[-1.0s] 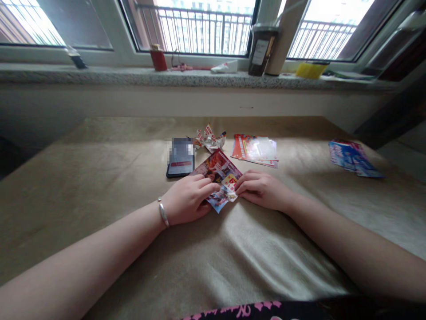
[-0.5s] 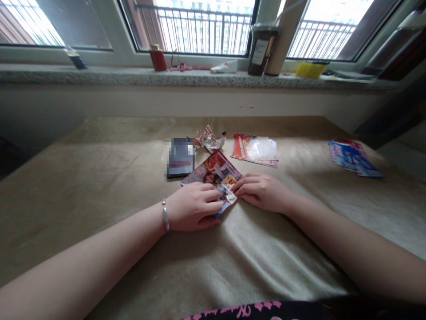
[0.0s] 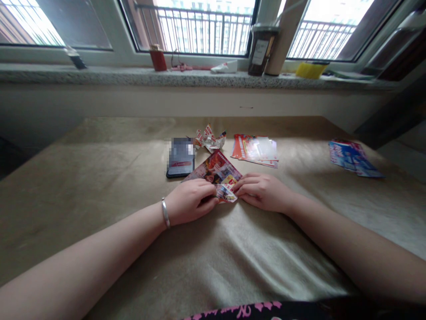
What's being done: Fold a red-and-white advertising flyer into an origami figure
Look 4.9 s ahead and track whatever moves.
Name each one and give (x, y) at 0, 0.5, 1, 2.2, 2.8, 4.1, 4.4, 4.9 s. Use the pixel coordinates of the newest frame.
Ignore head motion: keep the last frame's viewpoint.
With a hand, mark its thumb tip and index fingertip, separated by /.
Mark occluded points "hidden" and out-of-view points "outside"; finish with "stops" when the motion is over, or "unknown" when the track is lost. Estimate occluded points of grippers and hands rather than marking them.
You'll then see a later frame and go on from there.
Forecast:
left hand: (218, 199)/(211, 203) (213, 193)/(206, 199) (209, 188)/(205, 190) (214, 195)/(218, 190) (216, 196)/(218, 191) (219, 195)/(222, 187) (220, 197)/(224, 185) (220, 200)/(223, 186)
right hand: (240, 196)/(237, 200) (243, 193)/(240, 197) (241, 190)/(233, 189) (243, 187)/(234, 187) (243, 186)/(235, 187) (242, 185)/(237, 186) (243, 185)/(240, 187) (246, 184)/(241, 187)

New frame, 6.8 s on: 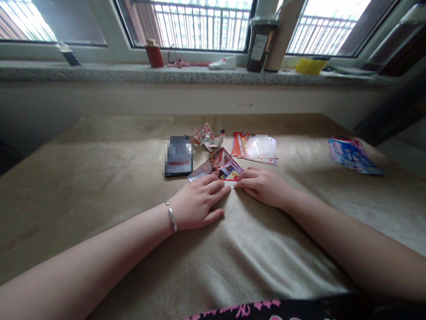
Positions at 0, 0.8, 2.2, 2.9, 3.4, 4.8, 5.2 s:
right hand: (242, 186)/(236, 190) (238, 190)/(237, 192) (254, 183)/(251, 187) (262, 180)/(257, 186) (262, 181)/(257, 186) (249, 182)/(244, 184) (240, 190)/(233, 193)

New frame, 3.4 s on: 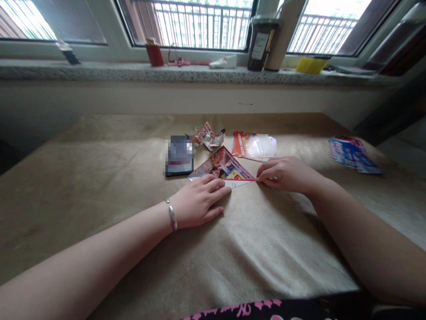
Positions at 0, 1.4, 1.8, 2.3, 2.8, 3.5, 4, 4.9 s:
left hand: (225, 210)/(231, 191) (225, 209)/(232, 189) (226, 208)/(233, 189) (228, 205)/(234, 189) (222, 202)/(228, 191) (218, 196)/(219, 196) (214, 198)/(213, 201) (212, 196)/(214, 197)
right hand: (265, 179)/(259, 184) (252, 180)/(246, 182) (243, 188)/(235, 191) (242, 187)/(234, 190) (244, 187)/(234, 190) (247, 187)/(234, 190) (247, 186)/(234, 189) (253, 182)/(248, 188)

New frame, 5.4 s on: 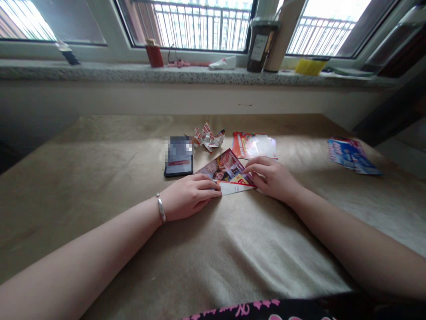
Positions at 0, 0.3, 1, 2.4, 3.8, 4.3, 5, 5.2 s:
colorful folded advertising flyer: (226, 174) (232, 178) (233, 181) (230, 179) (239, 180) (238, 178) stops
left hand: (213, 197)/(224, 196) (213, 196)/(224, 200) (212, 189)/(217, 191) (215, 198)/(222, 187) (217, 205)/(227, 196) (218, 205)/(229, 193) stops
right hand: (253, 175)/(244, 176) (251, 175)/(239, 165) (252, 173)/(241, 165) (250, 188)/(242, 189) (248, 177)/(259, 180) (250, 178)/(260, 180) (252, 174)/(256, 175) (251, 173)/(256, 174)

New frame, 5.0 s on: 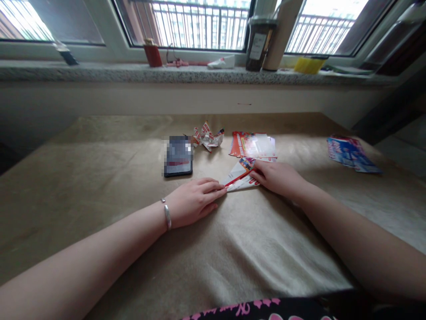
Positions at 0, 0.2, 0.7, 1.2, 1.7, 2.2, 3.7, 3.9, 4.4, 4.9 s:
left hand: (217, 204)/(229, 193) (218, 204)/(229, 193) (219, 204)/(230, 192) (218, 203)/(230, 192) (218, 201)/(227, 194) (218, 201)/(225, 194) (212, 198)/(221, 198) (211, 198)/(219, 200) (216, 197)/(223, 195) (217, 197)/(221, 196)
right hand: (251, 173)/(255, 174) (250, 173)/(255, 174) (248, 175)/(248, 171) (231, 185)/(234, 185) (230, 184)/(233, 184) (230, 184)/(233, 184) (231, 191)/(226, 193) stops

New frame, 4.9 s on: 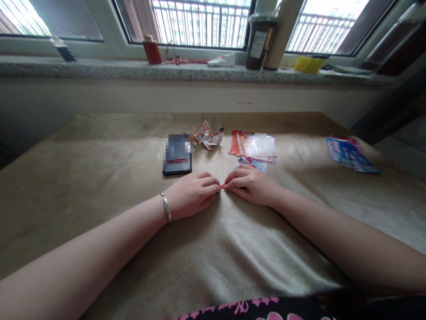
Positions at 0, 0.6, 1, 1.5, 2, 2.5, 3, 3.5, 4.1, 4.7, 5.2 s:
right hand: (229, 190)/(225, 192) (230, 190)/(225, 192) (231, 189)/(225, 193) (236, 189)/(231, 192) (238, 188)/(234, 194) (232, 190)/(227, 193) (238, 189)/(233, 193) (240, 186)/(236, 191) (245, 185)/(241, 190) (250, 185)/(246, 190) (255, 184)/(251, 189)

